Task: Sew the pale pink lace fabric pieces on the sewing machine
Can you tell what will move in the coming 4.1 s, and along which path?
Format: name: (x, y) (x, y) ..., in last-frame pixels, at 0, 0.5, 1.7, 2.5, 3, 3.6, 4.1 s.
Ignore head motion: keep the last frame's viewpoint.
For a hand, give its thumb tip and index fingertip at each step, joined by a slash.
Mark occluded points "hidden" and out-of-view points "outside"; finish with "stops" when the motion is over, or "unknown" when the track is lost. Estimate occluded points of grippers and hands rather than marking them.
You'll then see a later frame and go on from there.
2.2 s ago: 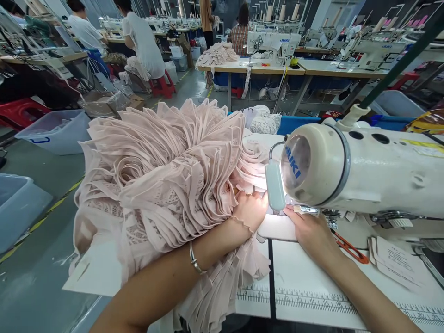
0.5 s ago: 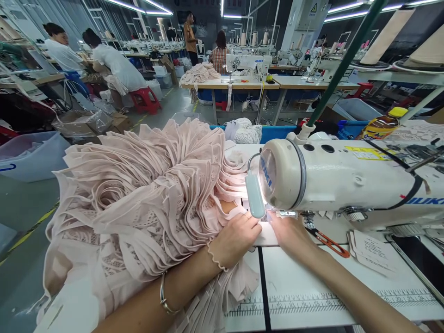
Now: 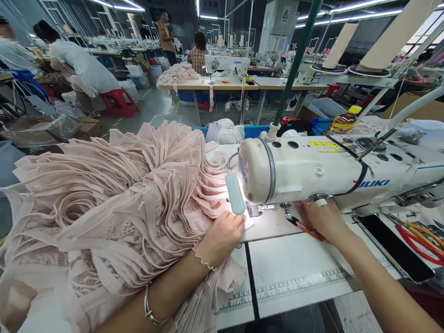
left hand: (238, 223)/(241, 222) (242, 228)/(243, 223) (246, 232)/(249, 221) (248, 238)/(255, 225) (251, 236)/(255, 229) (254, 234)/(257, 221) (252, 231)/(256, 220)
right hand: (307, 207)/(306, 209) (270, 223)/(270, 228) (262, 218)/(259, 219) (262, 221)/(261, 223) (262, 230)/(253, 220) (270, 219)/(253, 212) (271, 220)/(252, 212)

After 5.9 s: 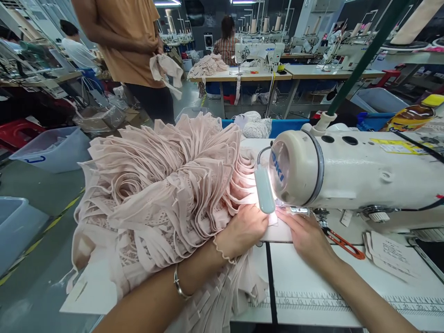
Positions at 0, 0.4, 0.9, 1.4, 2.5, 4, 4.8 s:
pale pink lace fabric piece: (258, 207) (258, 207) (258, 207) (255, 207) (253, 200) (248, 189) (246, 187)
left hand: (265, 217)/(264, 223) (270, 225)/(268, 226) (269, 224)/(267, 233) (268, 224)/(266, 230) (263, 220)/(269, 221) (269, 213)/(266, 211) (259, 207)/(261, 208)
right hand: (296, 224)/(275, 213) (285, 223)/(280, 222) (282, 222)/(281, 232) (291, 230)/(275, 226) (293, 226)/(276, 220) (296, 222)/(278, 209) (296, 224)/(276, 208)

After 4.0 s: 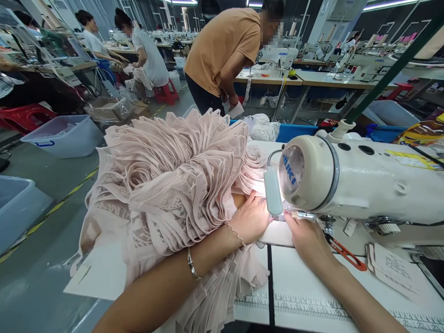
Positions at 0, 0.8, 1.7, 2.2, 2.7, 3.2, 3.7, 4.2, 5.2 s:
pale pink lace fabric piece: (254, 190) (253, 187) (252, 186) (252, 186) (252, 187) (254, 179) (253, 189) stops
left hand: (272, 216)/(269, 213) (263, 209)/(265, 210) (266, 208)/(267, 212) (266, 208)/(266, 211) (267, 209)/(267, 211) (262, 197)/(264, 194) (247, 244)/(245, 246) (264, 210)/(267, 209) (263, 210)/(269, 206)
right hand: (298, 227)/(281, 213) (298, 229)/(278, 211) (300, 230)/(278, 214) (299, 228)/(277, 211) (296, 229)/(277, 211) (283, 218)/(278, 210) (281, 225)/(281, 235) (294, 219)/(281, 209) (301, 229)/(278, 212)

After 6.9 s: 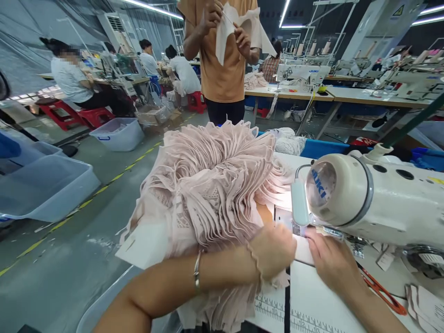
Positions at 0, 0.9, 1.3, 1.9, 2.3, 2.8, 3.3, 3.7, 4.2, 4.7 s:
pale pink lace fabric piece: hidden hidden hidden (282, 232) (283, 232) (272, 231) (277, 235) (279, 234) (276, 230) (278, 226)
left hand: (290, 248)/(284, 249) (268, 252)/(262, 252) (268, 260)/(260, 267) (291, 265)/(298, 252) (294, 272)/(305, 262) (286, 244)/(282, 248) (281, 253)/(286, 244) (285, 252)/(289, 245) (287, 248)/(291, 237) (288, 240)/(296, 237)

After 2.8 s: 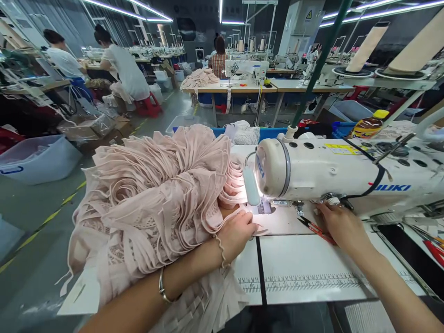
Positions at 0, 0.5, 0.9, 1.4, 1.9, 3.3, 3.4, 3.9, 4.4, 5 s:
left hand: (254, 226)/(252, 231) (250, 235)/(254, 226) (253, 233)/(257, 226) (256, 229)/(258, 218) (254, 222)/(260, 217) (259, 225)/(259, 224) (260, 225)/(259, 228) (268, 230)/(271, 220) (265, 225)/(268, 218) (263, 222)/(267, 215)
right hand: (327, 210)/(319, 211) (288, 224)/(278, 228) (278, 221)/(276, 225) (283, 216)/(277, 218) (270, 218)/(272, 224) (269, 222)/(265, 216) (273, 219)/(265, 214) (279, 218)/(265, 210) stops

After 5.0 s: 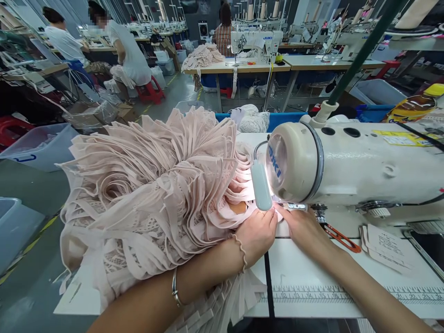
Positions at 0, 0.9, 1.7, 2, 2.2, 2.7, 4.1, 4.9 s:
pale pink lace fabric piece: (250, 211) (251, 200) (251, 203) (251, 203) (250, 202) (251, 202) (246, 189) (246, 188)
left hand: (272, 221)/(276, 213) (265, 213)/(265, 215) (268, 220)/(264, 225) (268, 220)/(265, 225) (267, 218)/(264, 223) (267, 220)/(263, 225) (258, 207)/(265, 210) (253, 211)/(254, 217)
right hand: (292, 217)/(273, 208) (292, 219)/(272, 210) (279, 220)/(277, 226) (283, 217)/(279, 221) (283, 218)/(279, 221) (291, 225)/(274, 222) (291, 219)/(273, 213) (289, 215)/(276, 206)

